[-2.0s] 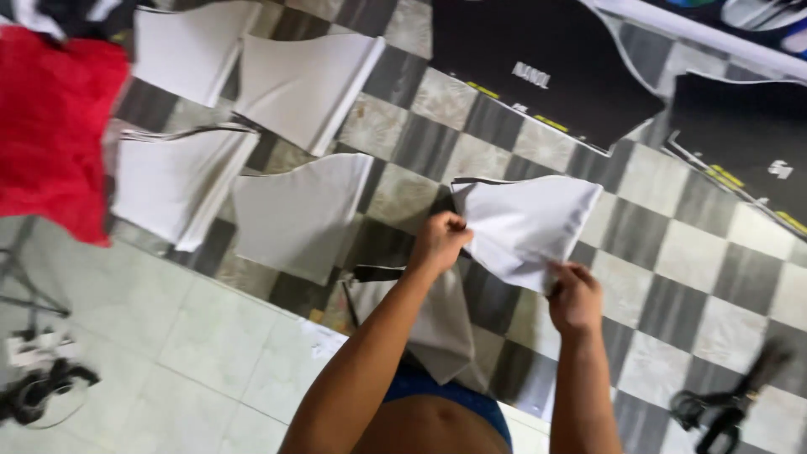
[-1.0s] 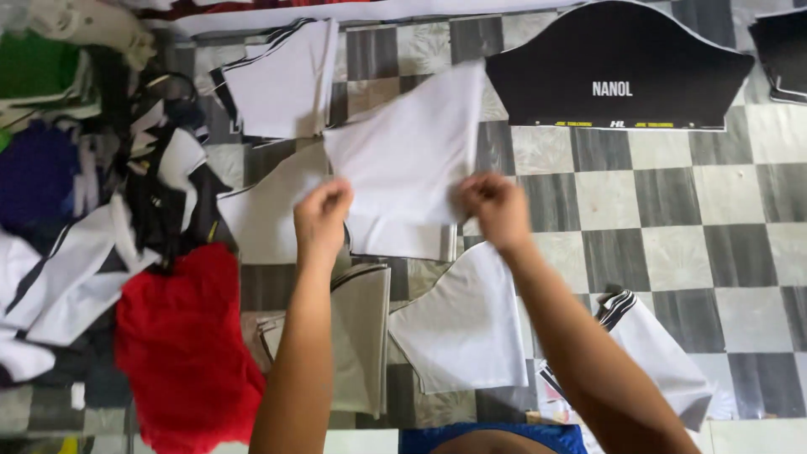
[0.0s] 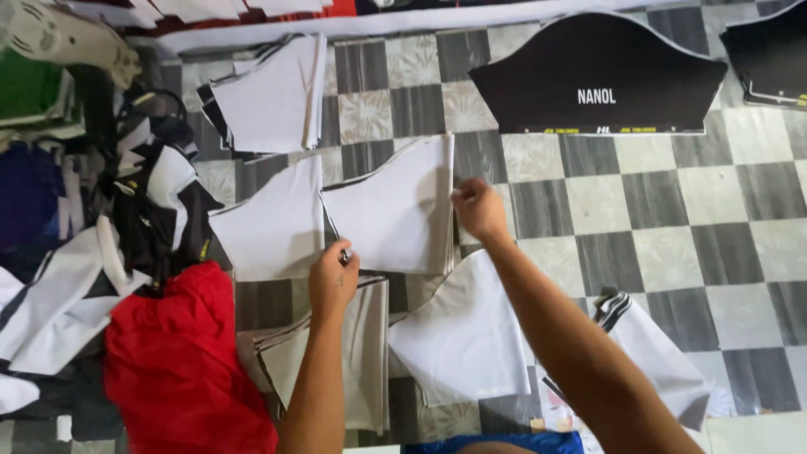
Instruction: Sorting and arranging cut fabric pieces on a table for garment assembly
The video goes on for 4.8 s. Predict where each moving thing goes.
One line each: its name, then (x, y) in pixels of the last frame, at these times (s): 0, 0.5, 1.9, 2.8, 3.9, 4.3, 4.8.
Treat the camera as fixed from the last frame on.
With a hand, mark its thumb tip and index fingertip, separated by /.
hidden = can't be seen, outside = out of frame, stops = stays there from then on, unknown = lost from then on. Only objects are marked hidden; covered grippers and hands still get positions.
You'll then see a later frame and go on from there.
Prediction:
folded white sleeve piece: (397, 212) (399, 212) (416, 210) stops
plain black sleeve piece with white back: (656, 359) (656, 359) (762, 391) outside outside outside (784, 250)
left hand: (353, 256)/(350, 245) (356, 260)/(352, 249) (759, 408)/(734, 382) outside (743, 219)/(699, 205) outside (655, 215)/(643, 219)
right hand: (454, 196)/(457, 189) (451, 144)/(454, 141) (760, 412)/(760, 383) outside outside outside outside

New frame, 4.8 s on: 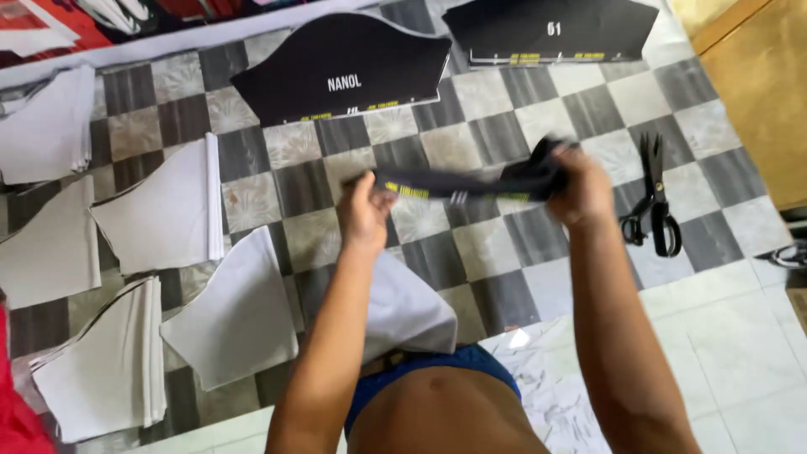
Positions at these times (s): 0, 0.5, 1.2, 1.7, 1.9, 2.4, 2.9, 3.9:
plain black sleeve piece with white back: (473, 184) (423, 207) (428, 128) (440, 165) (444, 174) (445, 178) (445, 174) (433, 173)
left hand: (373, 174)/(371, 180) (351, 234)/(343, 245) (292, 125)/(287, 137) (356, 217)/(352, 218) (358, 237)/(354, 241) (361, 176)/(354, 172) (375, 178)/(364, 174) (359, 221)/(350, 199)
right hand: (554, 145)/(555, 150) (510, 204)/(513, 218) (552, 100)/(557, 118) (517, 184)/(523, 189) (520, 198)/(530, 201) (525, 177)/(543, 158) (524, 183)/(538, 168) (524, 181)/(537, 165)

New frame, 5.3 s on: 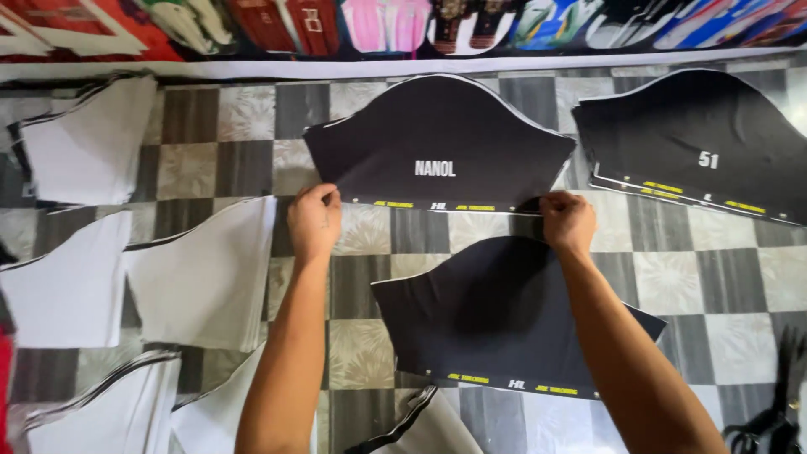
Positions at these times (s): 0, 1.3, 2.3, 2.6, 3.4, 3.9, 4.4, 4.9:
black NANOL sleeve piece: (438, 149) outside (517, 311) (519, 318) (524, 330) stops
left hand: (334, 190)/(333, 187) (363, 383)/(358, 361) (385, 323)/(384, 314) (381, 336)/(380, 326) (394, 362)/(395, 354) (372, 299)/(373, 292) (370, 292)/(373, 290) (377, 305)/(378, 302)
right hand: (541, 201)/(544, 195) (734, 426)/(724, 436) (607, 358)/(611, 358) (608, 364)/(612, 361) (624, 367)/(623, 368) stops

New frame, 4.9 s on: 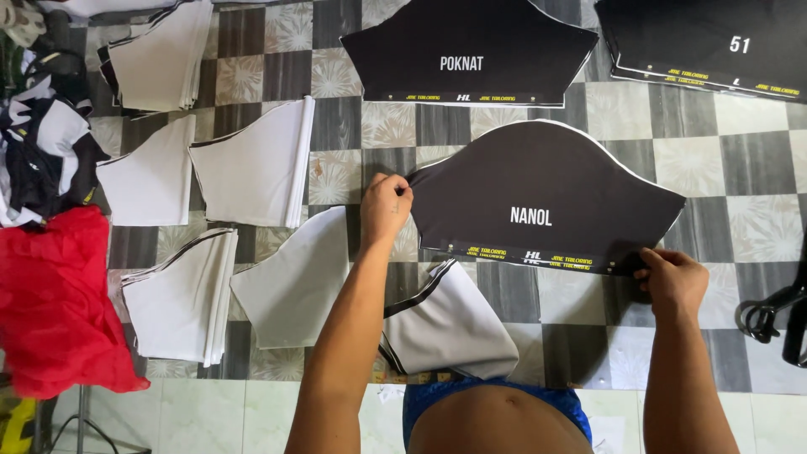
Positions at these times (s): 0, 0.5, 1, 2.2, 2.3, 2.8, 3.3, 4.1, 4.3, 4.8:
left hand: (407, 191)/(407, 189) (398, 176)/(402, 174) (398, 178)/(401, 174) (611, 274)/(613, 269) (629, 272)/(627, 269) (644, 264)/(637, 263) (635, 264)/(635, 260) (639, 264)/(636, 261) (640, 264)/(638, 263) (638, 280)/(637, 270)
right hand: (643, 250)/(645, 254) (643, 251)/(645, 253) (644, 249)/(645, 252) (664, 202)/(676, 192) (666, 203)/(676, 192) (663, 202)/(668, 189) (678, 211)/(676, 198) (664, 214)/(671, 202) stops

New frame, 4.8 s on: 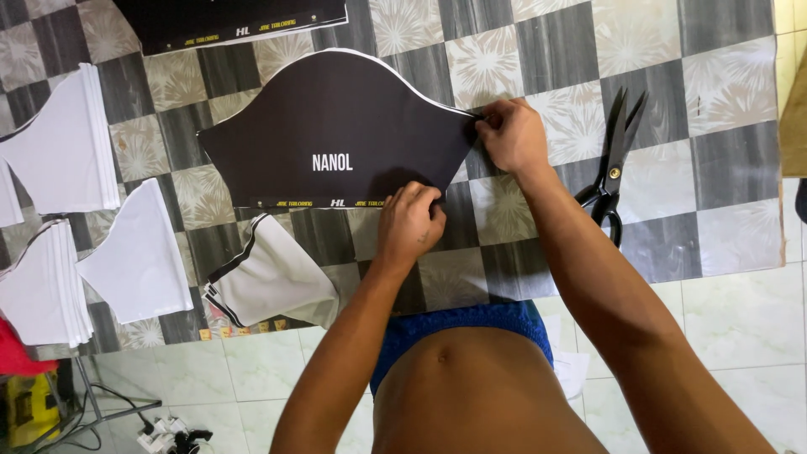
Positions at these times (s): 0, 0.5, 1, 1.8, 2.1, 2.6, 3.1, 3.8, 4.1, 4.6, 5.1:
black NANOL sleeve piece: (335, 137) (344, 144) (317, 142) (291, 151) (290, 158) (314, 154) (190, 121) outside (61, 153) stops
left hand: (437, 207)/(438, 196) (458, 205)/(455, 206) (385, 200)/(386, 194) (270, 218)/(263, 215) (276, 211)/(260, 209) (355, 205)/(356, 209) (214, 214)/(218, 213) outside (87, 202)/(83, 196) (88, 204)/(71, 192) (115, 239)/(110, 231)
right hand: (478, 126)/(484, 114) (493, 126)/(498, 118) (404, 103)/(409, 95) (249, 153)/(256, 139) (355, 124)/(365, 117) (378, 63)/(386, 59) (244, 14)/(243, 6) outside (120, 68)/(129, 53) (116, 68)/(129, 52) (283, 55)/(285, 43)

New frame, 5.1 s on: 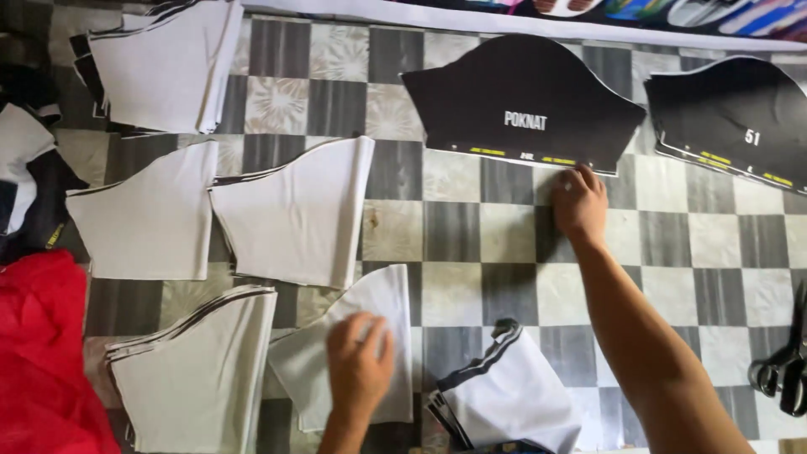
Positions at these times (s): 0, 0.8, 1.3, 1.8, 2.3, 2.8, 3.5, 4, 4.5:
plain black sleeve piece with white back: (507, 397) (522, 390) (690, 353) (616, 304) (721, 343) (798, 399) (795, 369) outside (692, 305)
left hand: (388, 328)/(383, 318) (626, 429)/(616, 410) (554, 390)/(546, 387) (545, 312)/(538, 300) (720, 405)/(700, 361) (797, 424)/outside (658, 361)/(658, 345) outside outside
right hand: (559, 181)/(561, 171) (573, 436)/(573, 423) (804, 330)/(805, 330) (720, 287)/(723, 281) (697, 400)/(702, 383) outside outside outside (683, 355)/(693, 344)

